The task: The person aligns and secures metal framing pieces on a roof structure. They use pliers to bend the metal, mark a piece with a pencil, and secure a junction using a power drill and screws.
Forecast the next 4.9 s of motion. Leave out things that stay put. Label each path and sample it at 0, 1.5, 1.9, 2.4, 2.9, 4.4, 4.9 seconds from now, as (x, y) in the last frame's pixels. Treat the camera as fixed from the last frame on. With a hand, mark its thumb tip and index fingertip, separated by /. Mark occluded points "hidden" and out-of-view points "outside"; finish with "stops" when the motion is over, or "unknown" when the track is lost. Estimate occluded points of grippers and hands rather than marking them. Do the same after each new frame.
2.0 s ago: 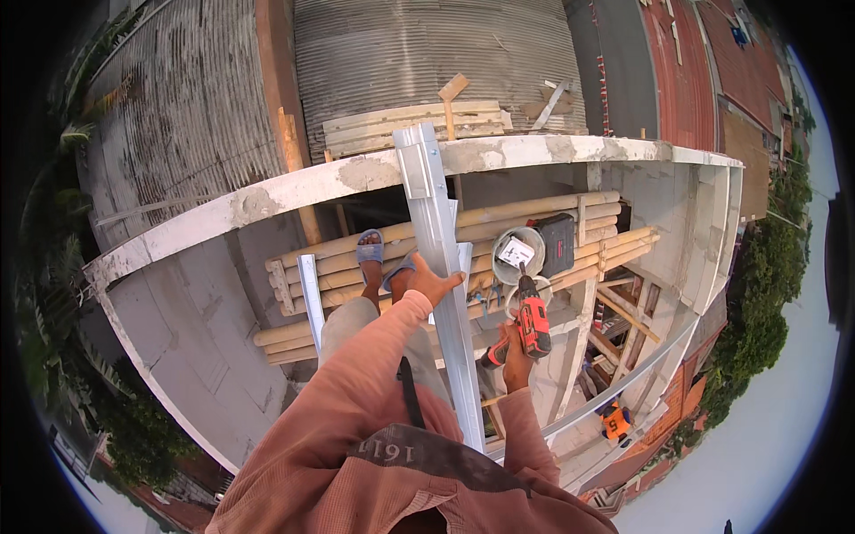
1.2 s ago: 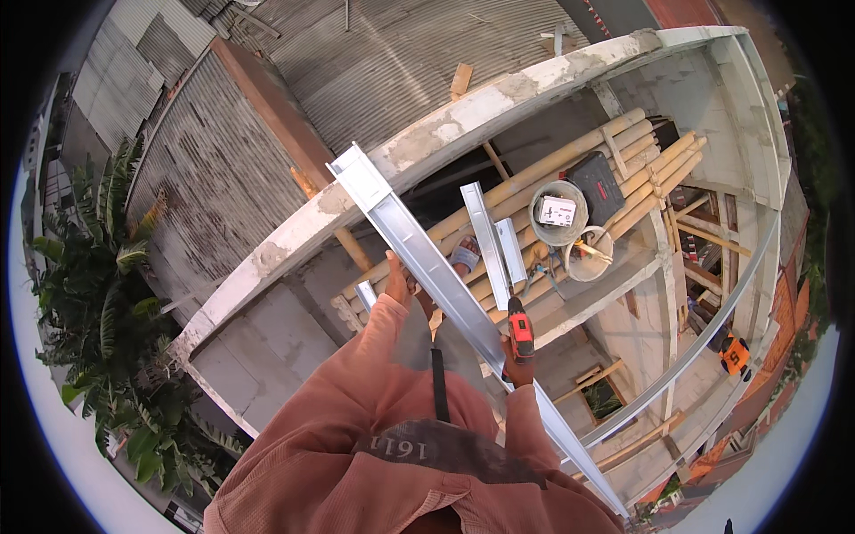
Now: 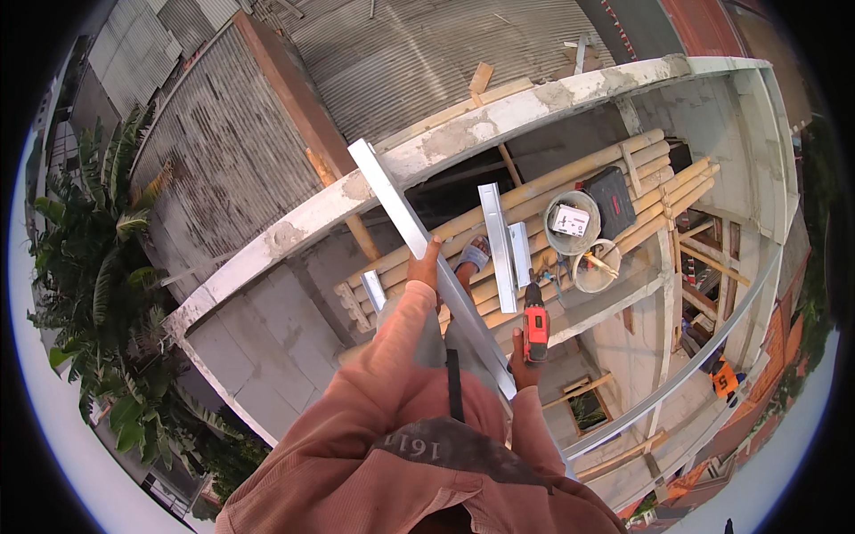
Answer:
red and black cordless drill: (536, 328) (522, 330) (510, 342) (516, 334) (495, 342) (535, 326) (564, 337)
long silver metal channel: (448, 284) (478, 297) (488, 295) (488, 295) (488, 295) (462, 275) (445, 266)
left hand: (433, 236)/(432, 240) (437, 229)/(452, 231) (444, 232)/(455, 231) (453, 248)/(462, 244) (447, 257)/(454, 252) (376, 257)/(394, 248) (413, 246)/(463, 221)
right hand: (515, 333)/(535, 318) (500, 336)/(501, 317) (484, 354)/(483, 354) (490, 345)/(490, 343) (475, 342)/(481, 337) (510, 340)/(501, 320) (541, 358)/(530, 338)

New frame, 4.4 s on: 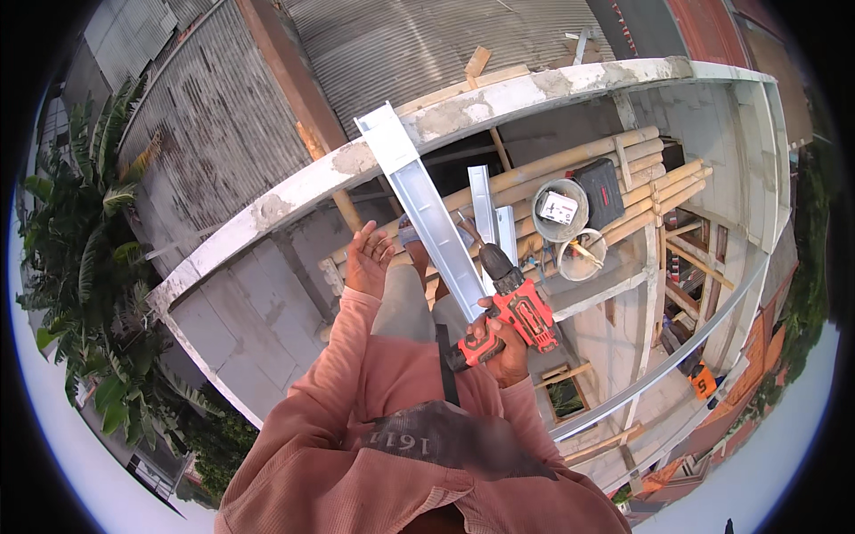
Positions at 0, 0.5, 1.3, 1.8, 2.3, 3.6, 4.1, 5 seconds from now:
red and black cordless drill: (518, 308) (547, 321) (514, 220) (472, 180) (463, 166) (441, 156) (432, 152) (424, 164)
long silver metal channel: (448, 254) (430, 244) (436, 233) (433, 227) stops
left hand: (361, 233)/(379, 224) (398, 223)/(450, 200) (455, 214)/(427, 207) (461, 214)/(430, 206) (464, 213)/(430, 207) (471, 217)/(437, 207) stops
right hand: (493, 321)/(484, 301) (523, 341)/(513, 320) (492, 248)/(490, 227) (459, 212)/(456, 200) (456, 200)/(453, 181) (460, 183)/(430, 139) (450, 170)/(413, 134) (435, 183)/(418, 148)

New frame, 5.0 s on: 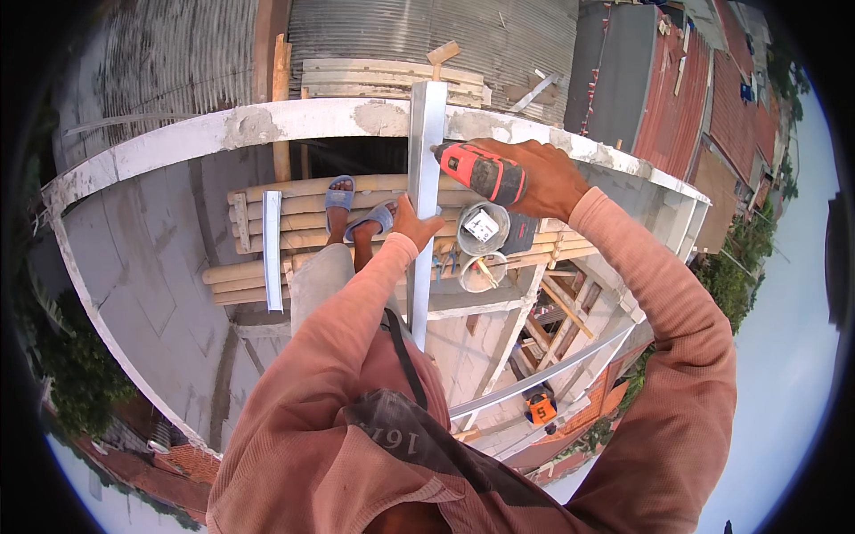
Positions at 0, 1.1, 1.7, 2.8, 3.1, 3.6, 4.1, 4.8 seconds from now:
red and black cordless drill: (480, 172) (371, 132) (387, 147) (410, 119) (406, 129) (415, 120) (422, 118) (448, 122)
long silver metal channel: (425, 211) (405, 276) (400, 272) (401, 269) (400, 270) (400, 268) (405, 268) (415, 262)
left hand: (437, 217)/(406, 192) (411, 211)/(410, 199) (410, 207)/(399, 193) (413, 206)/(396, 187) (412, 204)/(397, 186) (415, 203)/(396, 187) (429, 146)/(380, 130) (438, 143)/(401, 141)
right hand: (485, 196)/(478, 153) (436, 173)/(421, 148) (436, 190)/(430, 157) (452, 157)/(447, 150) (452, 164)/(445, 154) (465, 164)/(455, 156) (462, 167)/(453, 157) (472, 160)/(471, 143)

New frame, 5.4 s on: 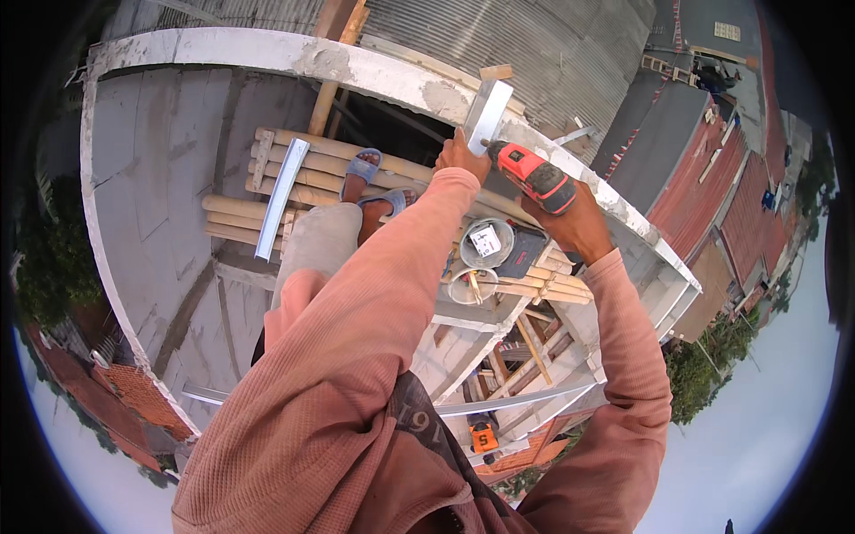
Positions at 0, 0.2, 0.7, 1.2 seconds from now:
right hand: (524, 204)/(531, 180) (522, 201)/(526, 167) (522, 202)/(527, 172) (526, 202)/(524, 163)

